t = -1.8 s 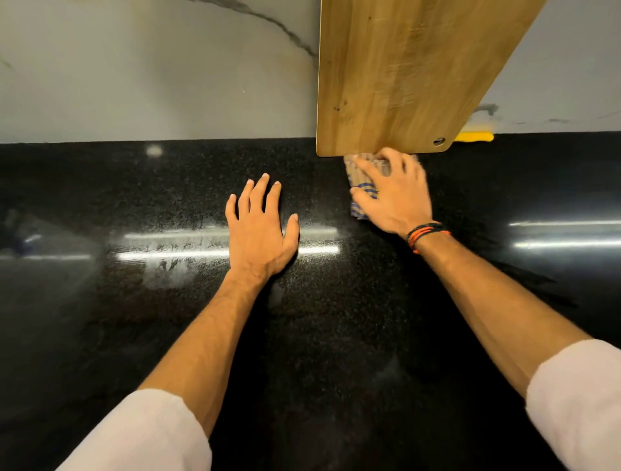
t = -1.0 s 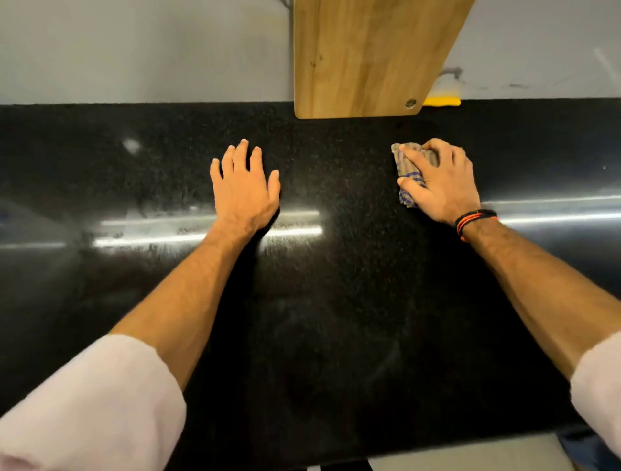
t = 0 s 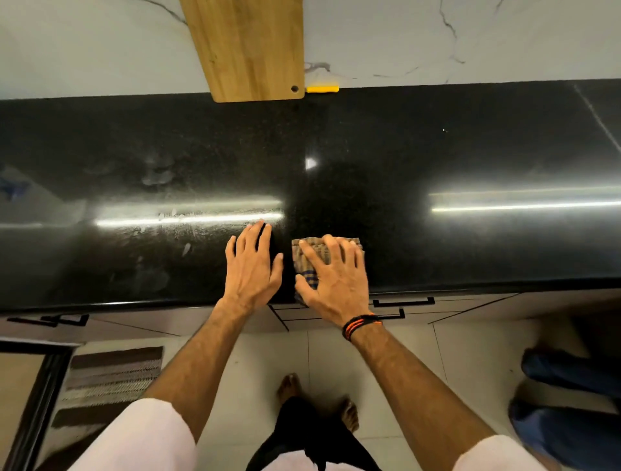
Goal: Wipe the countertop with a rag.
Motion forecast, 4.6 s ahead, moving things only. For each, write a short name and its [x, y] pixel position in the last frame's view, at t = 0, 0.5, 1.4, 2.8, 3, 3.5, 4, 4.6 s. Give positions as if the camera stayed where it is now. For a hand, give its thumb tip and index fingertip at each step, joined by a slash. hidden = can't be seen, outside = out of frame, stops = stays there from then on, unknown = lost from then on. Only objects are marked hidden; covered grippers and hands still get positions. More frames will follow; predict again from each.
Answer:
brown and blue checkered rag: [320, 262] [463, 240] [389, 203] [416, 154] [416, 151] [305, 143] [412, 131] [324, 114]
left hand: [279, 255]/[266, 229] [285, 239]/[265, 214] [284, 239]/[265, 215] [288, 164]/[274, 146] [288, 165]/[274, 146] [284, 167]/[273, 147] [287, 140]/[273, 125] [289, 137]/[274, 120]
right hand: [300, 278]/[307, 244] [446, 247]/[456, 225] [374, 214]/[380, 191] [400, 161]/[408, 142] [398, 157]/[408, 139] [289, 151]/[295, 135] [397, 137]/[405, 123] [309, 121]/[316, 107]

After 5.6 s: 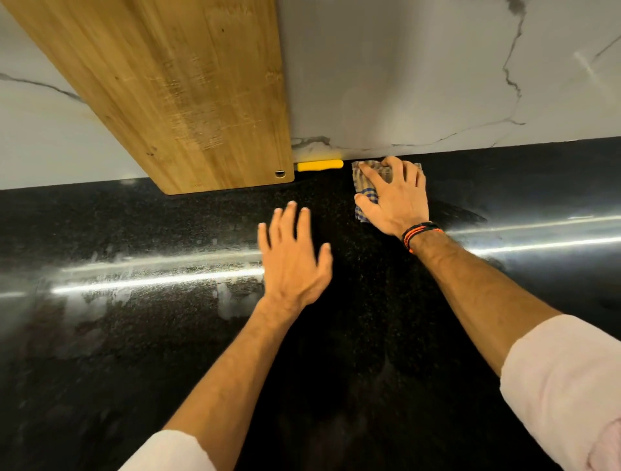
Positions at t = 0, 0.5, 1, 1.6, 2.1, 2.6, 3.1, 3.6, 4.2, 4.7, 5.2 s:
brown and blue checkered rag: [379, 185] [384, 180] [404, 237] [463, 404] outside outside outside [507, 390] outside [459, 315] [615, 284]
left hand: [325, 245]/[301, 210] [359, 246]/[338, 214] [363, 257]/[340, 228] [415, 412]/[395, 368] outside/[434, 438] [487, 426]/[452, 385] [483, 404]/[436, 354] [460, 406]/[439, 351] [460, 398]/[434, 349] [440, 326]/[421, 282] [423, 276]/[391, 243]
right hand: [358, 196]/[366, 170] [370, 190]/[371, 164] [388, 254]/[387, 220] [444, 432]/[439, 372] outside/[478, 458] outside outside [493, 418]/[481, 362] [608, 346]/[608, 303] [442, 336]/[436, 297] [597, 290]/[597, 255]

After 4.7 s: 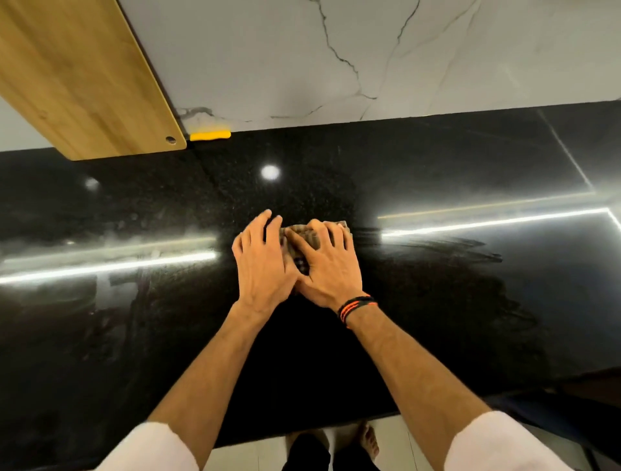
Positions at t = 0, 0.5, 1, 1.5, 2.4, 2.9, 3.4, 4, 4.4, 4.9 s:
brown and blue checkered rag: [309, 248] [437, 220] [318, 201] [415, 169] [356, 140] [353, 139] [365, 138] [387, 159] [409, 233] [452, 341]
left hand: [283, 252]/[274, 220] [284, 219]/[262, 195] [284, 217]/[264, 194] [283, 218]/[263, 195] [284, 218]/[264, 194] [285, 220]/[264, 195] [283, 218]/[264, 197] [285, 219]/[264, 198] [355, 293]/[328, 262] [409, 375]/[372, 330]
right hand: [289, 262]/[294, 236] [421, 225]/[429, 200] [301, 214]/[306, 189] [401, 174]/[408, 156] [343, 148]/[349, 132] [338, 148]/[344, 133] [352, 144]/[355, 127] [374, 167]/[374, 149] [397, 245]/[396, 219] [433, 359]/[427, 315]

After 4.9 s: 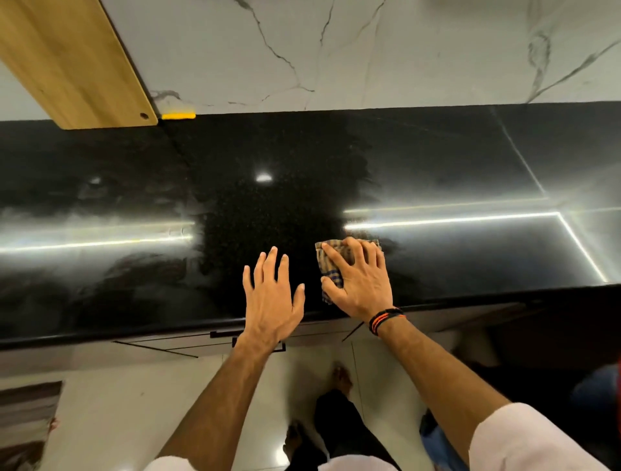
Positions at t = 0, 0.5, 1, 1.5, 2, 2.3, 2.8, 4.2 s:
brown and blue checkered rag: [343, 266] [375, 263] [384, 252] [381, 243] [371, 230] [360, 222] [393, 203] [348, 171]
left hand: [301, 284]/[283, 258] [329, 255]/[308, 234] [330, 240]/[310, 219] [329, 239]/[310, 217] [328, 239]/[310, 218] [329, 219]/[313, 203] [331, 189]/[314, 173] [325, 191]/[315, 173]
right hand: [325, 277]/[329, 248] [359, 276]/[361, 245] [367, 267]/[366, 234] [363, 259]/[363, 227] [354, 242]/[354, 214] [344, 232]/[344, 206] [377, 211]/[378, 187] [334, 179]/[335, 160]

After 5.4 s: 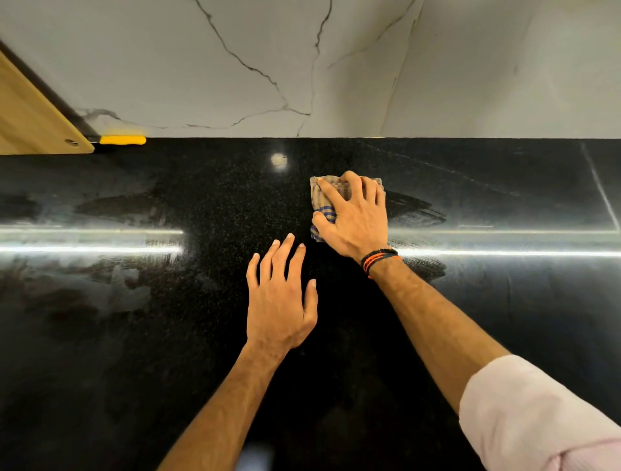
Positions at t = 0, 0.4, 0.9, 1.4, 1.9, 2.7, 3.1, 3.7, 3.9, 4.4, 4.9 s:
brown and blue checkered rag: [340, 203] [387, 182] [327, 165] [360, 158] [380, 230] [411, 448] outside outside outside outside outside
left hand: [311, 283]/[297, 250] [311, 282]/[298, 249] [311, 283]/[297, 249] [310, 282]/[297, 248] [311, 286]/[298, 253] outside/[408, 445] outside/[410, 470] outside outside outside outside
right hand: [320, 212]/[327, 186] [368, 188]/[374, 164] [306, 175]/[313, 152] [344, 164]/[347, 141] [361, 243]/[366, 212] outside/[387, 423] outside/[412, 454] outside outside outside outside

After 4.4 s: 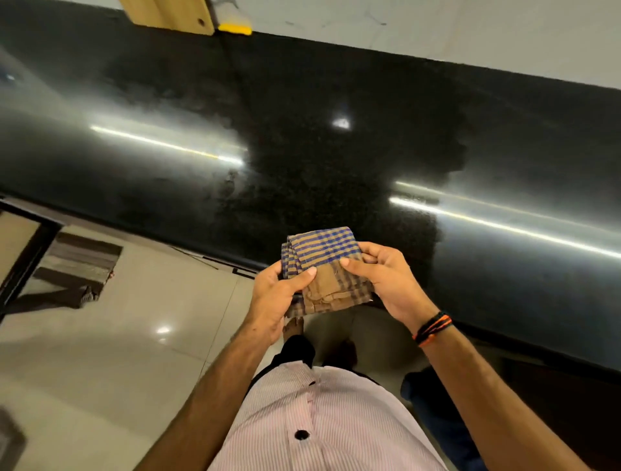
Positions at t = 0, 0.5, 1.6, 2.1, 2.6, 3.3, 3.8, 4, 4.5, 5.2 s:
brown and blue checkered rag: [326, 271] [177, 253] outside outside outside outside outside outside outside outside
left hand: [313, 271]/[312, 261] [161, 256]/[160, 248] outside outside outside outside outside outside outside outside
right hand: [343, 261]/[339, 249] [187, 235]/[185, 224] outside outside outside outside outside outside outside outside

